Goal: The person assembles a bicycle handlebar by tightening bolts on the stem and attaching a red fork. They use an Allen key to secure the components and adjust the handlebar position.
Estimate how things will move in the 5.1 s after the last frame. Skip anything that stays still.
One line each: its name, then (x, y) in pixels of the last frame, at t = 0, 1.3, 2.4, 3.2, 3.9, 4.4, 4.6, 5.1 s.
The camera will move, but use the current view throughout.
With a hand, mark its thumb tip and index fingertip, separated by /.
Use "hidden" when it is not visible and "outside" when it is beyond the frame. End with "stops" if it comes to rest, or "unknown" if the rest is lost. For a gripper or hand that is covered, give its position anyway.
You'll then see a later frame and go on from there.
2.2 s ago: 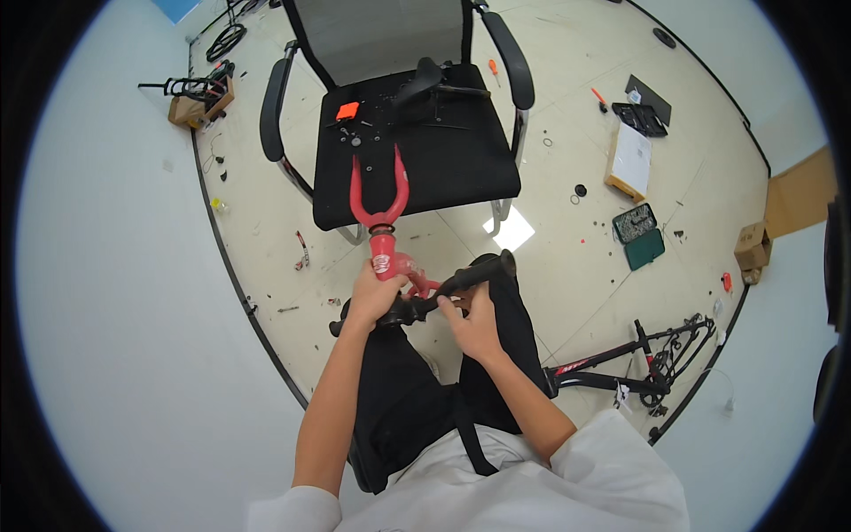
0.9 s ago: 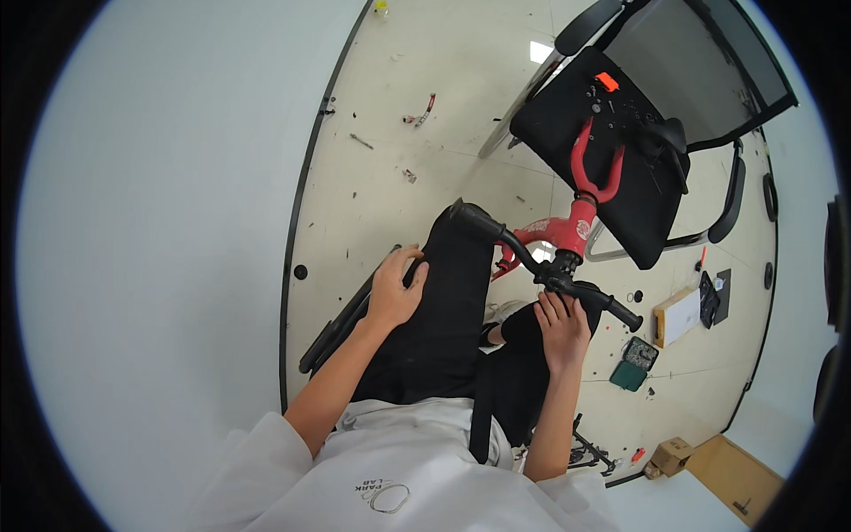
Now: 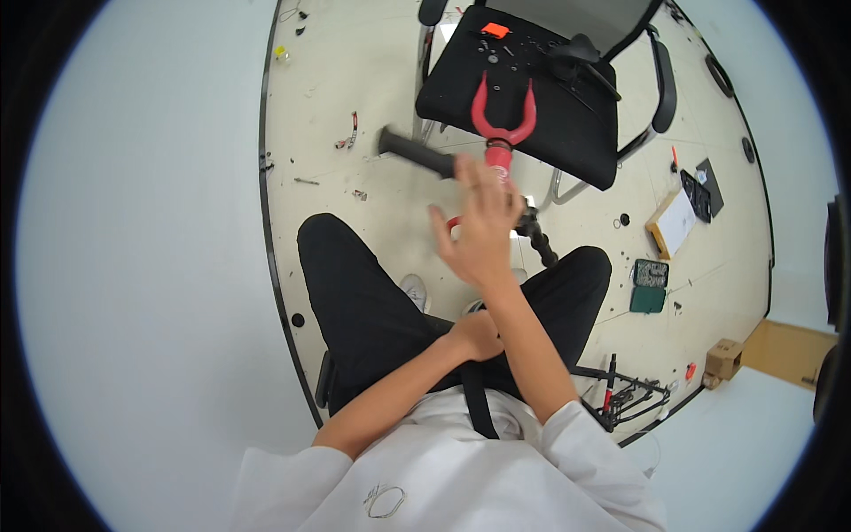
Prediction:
red bike frame with fork and black handlebar: (497, 170) (542, 161) (559, 178) (481, 167) (507, 174) (496, 190) (469, 189) (471, 198)
left hand: (507, 334)/(508, 318) (513, 322)/(512, 298) (494, 258)/(487, 245) (435, 147)/(446, 132) (453, 238)/(433, 216) (491, 348)/(501, 318) (593, 275)/(617, 248) (459, 204)/(465, 199)
right hand: (443, 205)/(470, 158) (564, 161)/(580, 145) (631, 209)/(630, 162) (477, 233)/(481, 236) (596, 192)/(601, 182) (410, 248)/(423, 251) (428, 250)/(432, 247) (470, 278)/(468, 268)

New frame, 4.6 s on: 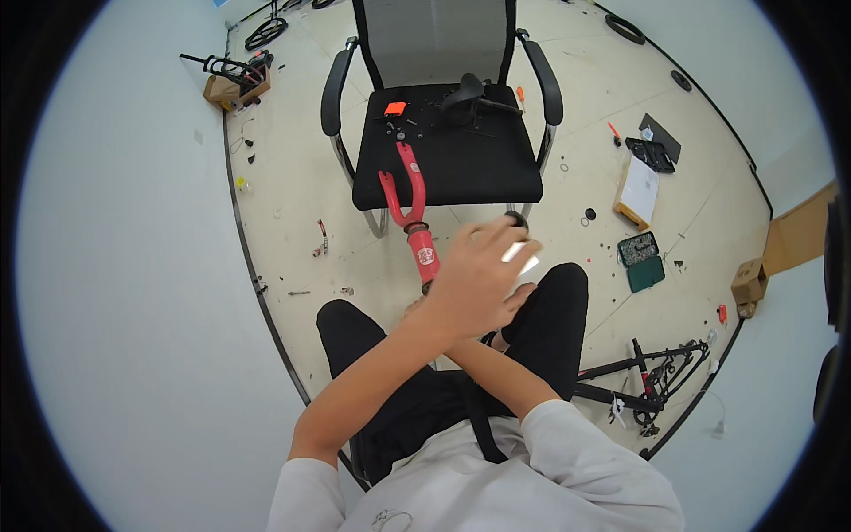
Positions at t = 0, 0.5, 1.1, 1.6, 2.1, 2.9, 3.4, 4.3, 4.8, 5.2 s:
red bike frame with fork and black handlebar: (424, 255) (410, 265) (398, 272) (422, 258) (462, 276) (434, 225) (436, 242) (436, 219) stops
Allen key: (479, 134) (479, 134) (479, 134) (479, 134) (479, 134) (479, 134) (479, 134) (479, 134) (470, 140) (491, 312)
left hand: (516, 283)/(524, 251) (383, 275)/(380, 270) (321, 299)/(316, 289) (374, 337)/(376, 345) (380, 315)/(371, 338) (385, 202)/(371, 211) (423, 179)/(407, 174) (362, 277)/(366, 271) (376, 325)/(379, 323) (467, 313)/(472, 301)
right hand: (407, 319)/(412, 315) (445, 329)/(442, 321) (448, 299)/(453, 291) (466, 245)/(488, 242) (516, 282)/(530, 293) (471, 258)/(483, 251) (478, 278)/(486, 270) (489, 173)/(493, 162) (482, 151)/(483, 149) (516, 331)/(511, 326)

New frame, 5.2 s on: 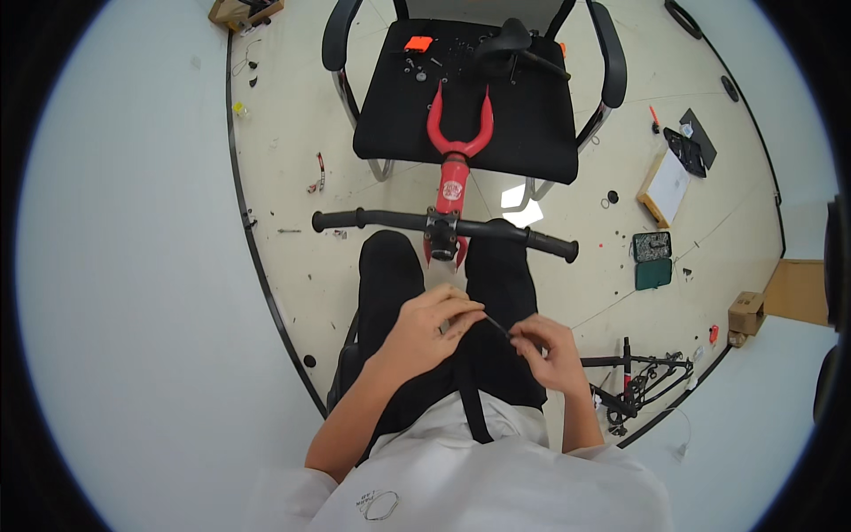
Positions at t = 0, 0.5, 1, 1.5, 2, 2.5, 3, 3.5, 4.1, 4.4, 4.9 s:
red bike frame with fork and black handlebar: (452, 190) (452, 190) (459, 187) (466, 188) (469, 188) (472, 193) (459, 181) (471, 178) stops
Allen key: (497, 326) (486, 273) (473, 217) (467, 210) (470, 211) (473, 214) (467, 205) (528, 193) (508, 194) (522, 203) (528, 202)
left hand: (469, 316)/(478, 304) (437, 298)/(426, 283) (387, 237)/(369, 210) (371, 230)/(363, 225) (370, 228)/(373, 218) (379, 233)/(376, 225) (367, 221)/(364, 215) (382, 217)/(380, 215) (392, 218)/(390, 217) (386, 215)/(388, 217) (386, 211)/(388, 214)
right hand: (519, 339)/(515, 332) (476, 267)/(483, 262) (500, 203)/(496, 202) (493, 204)/(485, 198) (497, 203)/(487, 198) (504, 209)/(496, 211) (488, 209)/(493, 194) (560, 170)/(540, 174) (514, 115)/(524, 147) (529, 130)/(537, 160) (544, 148)/(545, 161)

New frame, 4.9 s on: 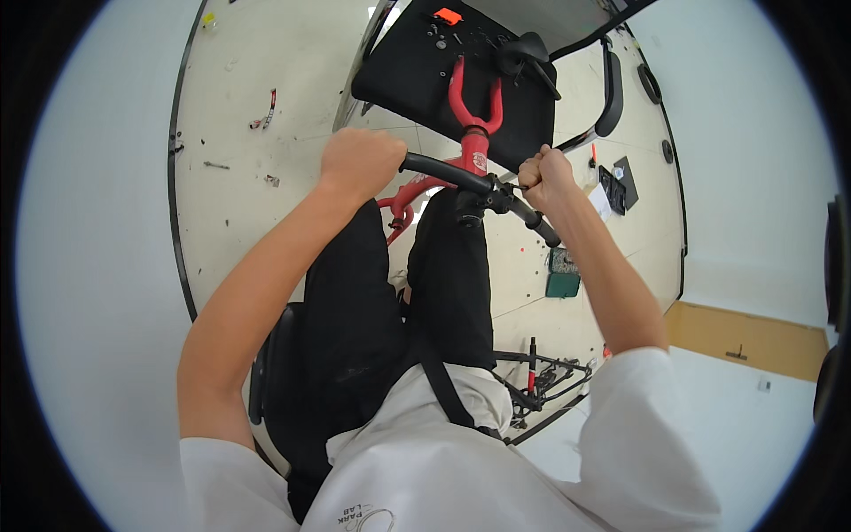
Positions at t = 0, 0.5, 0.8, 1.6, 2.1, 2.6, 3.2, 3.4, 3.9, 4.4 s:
Allen key: (520, 188) (529, 187) (529, 185) (518, 191) (509, 196) (501, 150) (525, 173) (511, 143) (468, 157) (467, 173)
left hand: (382, 156)/(380, 160) (406, 147)/(403, 155) (403, 154)/(400, 160) (373, 156)/(371, 155) (362, 159)/(356, 154) (371, 165)/(366, 161) (367, 165)/(362, 156) (381, 176)/(385, 150) (447, 146)/(461, 138) (449, 172)/(455, 162)
right hand: (540, 147)/(544, 158) (536, 135)/(539, 150) (530, 125)/(534, 143) (433, 157)/(453, 165) (510, 250)/(512, 218) (503, 105)/(487, 110) (544, 194)/(536, 198) (523, 164)/(509, 169) (472, 168)/(474, 159) (477, 182)/(483, 172)

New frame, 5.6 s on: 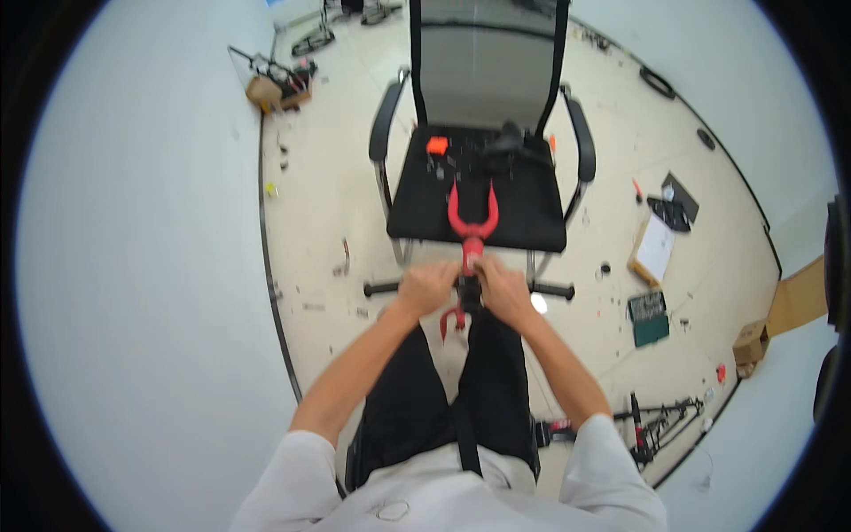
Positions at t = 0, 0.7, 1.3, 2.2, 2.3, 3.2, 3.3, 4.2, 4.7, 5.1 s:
Allen key: (471, 266) (483, 275) (476, 270) (462, 262) (462, 261) hidden hidden (465, 276) (470, 281) (478, 293)
left hand: (450, 275)/(452, 272) (476, 266)/(469, 262) (473, 265)/(465, 272) (455, 260)/(451, 259) (455, 259)/(451, 260) (463, 267)/(460, 263) (467, 271)/(462, 269) (465, 296)/(474, 296) (442, 280)/(435, 267) (455, 280)/(444, 269)
right hand: (477, 274)/(478, 269) (492, 280)/(491, 279) (487, 271)/(483, 261) (472, 264)/(472, 257) (472, 264)/(471, 257) (475, 263)/(469, 254) (477, 263)/(470, 255) (476, 263)/(466, 258) (472, 264)/(462, 259) (478, 265)/(473, 264)

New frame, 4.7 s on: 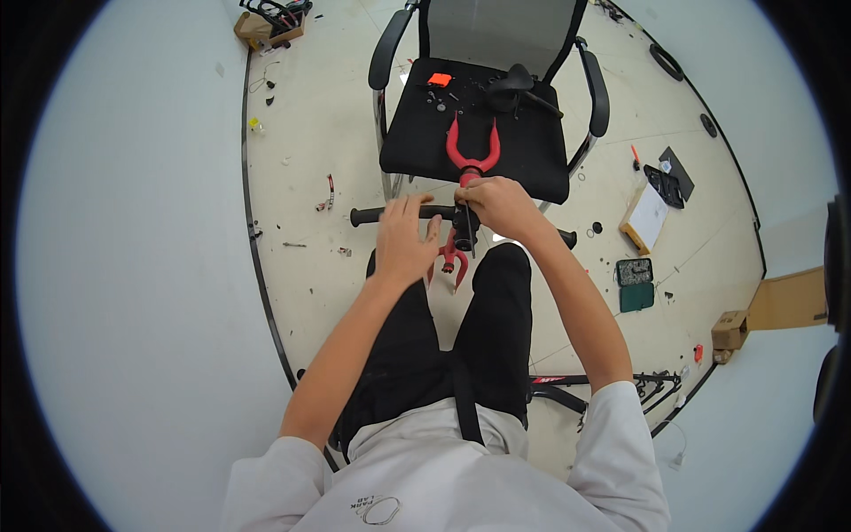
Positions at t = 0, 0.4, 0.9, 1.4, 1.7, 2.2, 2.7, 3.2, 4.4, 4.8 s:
Allen key: (468, 222) (476, 235) (490, 239) (492, 231) (489, 227) (497, 223) (503, 196) (481, 172) hidden (474, 217)
left hand: (439, 217)/(432, 203) (451, 220)/(439, 208) (454, 219)/(445, 205) (477, 222)/(471, 198) (478, 225)/(473, 202) (479, 226)/(477, 199) (471, 227)/(473, 195) (472, 223)/(471, 197) (397, 220)/(372, 210) (396, 219)/(368, 213)
right hand: (471, 203)/(460, 198) (478, 205)/(472, 203) (484, 203)/(467, 197) (504, 220)/(499, 189) (507, 264)/(506, 252) (519, 253)/(516, 244) (530, 196)/(531, 195) (497, 153)/(496, 154) (437, 164)/(436, 159) (473, 260)/(474, 253)

